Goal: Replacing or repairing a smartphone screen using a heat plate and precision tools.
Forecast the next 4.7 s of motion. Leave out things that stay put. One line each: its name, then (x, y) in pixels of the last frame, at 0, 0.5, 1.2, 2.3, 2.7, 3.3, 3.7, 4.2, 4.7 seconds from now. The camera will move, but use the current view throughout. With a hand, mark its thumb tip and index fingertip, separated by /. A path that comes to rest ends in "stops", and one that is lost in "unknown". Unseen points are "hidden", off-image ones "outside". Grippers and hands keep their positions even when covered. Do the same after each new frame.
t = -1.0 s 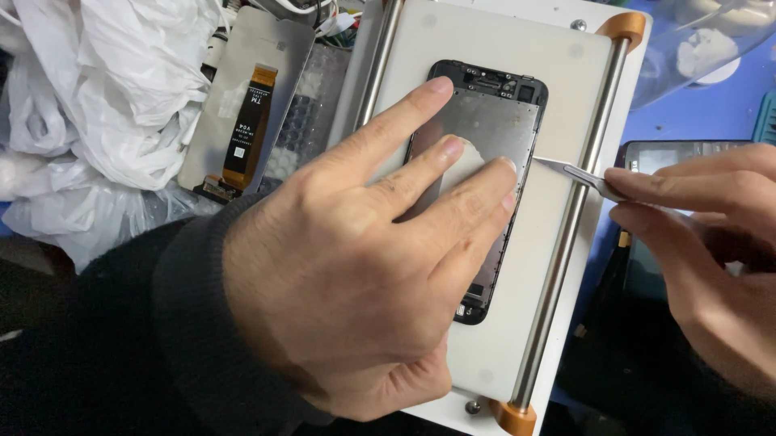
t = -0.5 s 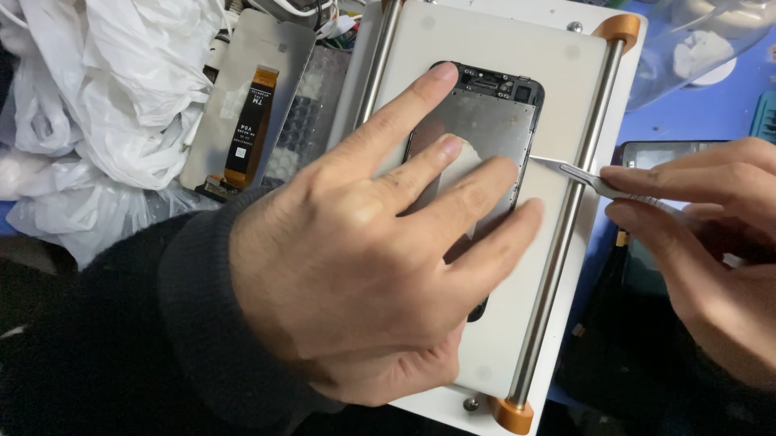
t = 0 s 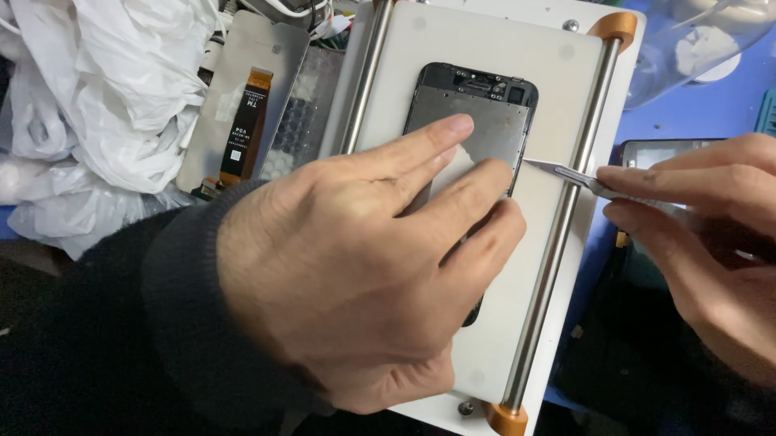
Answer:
metal scalpel: (594, 185) (600, 234) (574, 235) (574, 251) (571, 269) (557, 305) (561, 301) (570, 294) (571, 292)
left hand: (430, 321)/(494, 194) (397, 301)/(497, 186) (397, 301)/(499, 181) (398, 287)/(494, 194) (392, 288)/(487, 192) (404, 282)/(484, 194) (414, 283)/(474, 200) (443, 268)/(489, 184) (443, 280)/(483, 183)
right hand: (620, 207)/(622, 174) (640, 244)/(620, 211) (618, 260)/(592, 222) (624, 291)/(589, 242) (625, 303)/(592, 259) (607, 351)/(570, 297) (609, 347)/(569, 299) (620, 332)/(588, 287) (617, 337)/(589, 291)

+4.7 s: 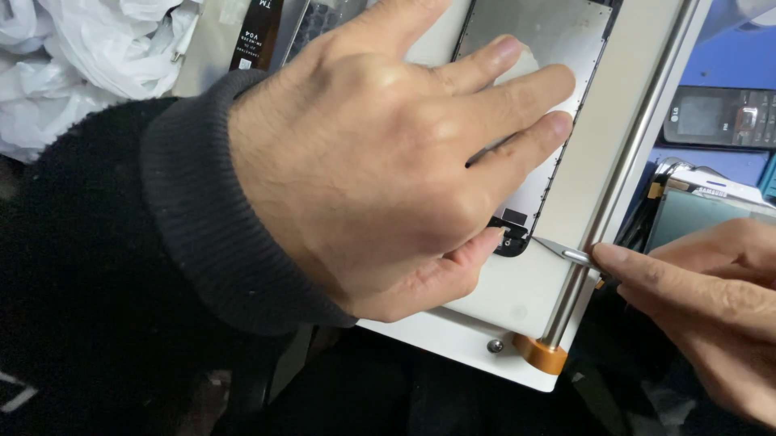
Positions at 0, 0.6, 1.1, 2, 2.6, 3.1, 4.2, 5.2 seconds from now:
metal scalpel: (588, 259) (593, 262) (599, 265) (602, 270) (607, 268) (607, 267) (625, 255) (620, 322)
left hand: (476, 229)/(542, 113) (478, 232)/(548, 112) (478, 234)/(551, 110) (478, 237)/(549, 116) (476, 238)/(546, 117) (469, 233)/(539, 118) (469, 235)/(536, 120) (477, 211)/(522, 122)
right hand: (630, 306)/(609, 258) (625, 310)/(612, 262) (627, 268)/(632, 306) (645, 284)/(635, 295) (634, 272)/(635, 291) (645, 286)/(643, 303) (639, 250)/(649, 290) (729, 290)/(717, 278)

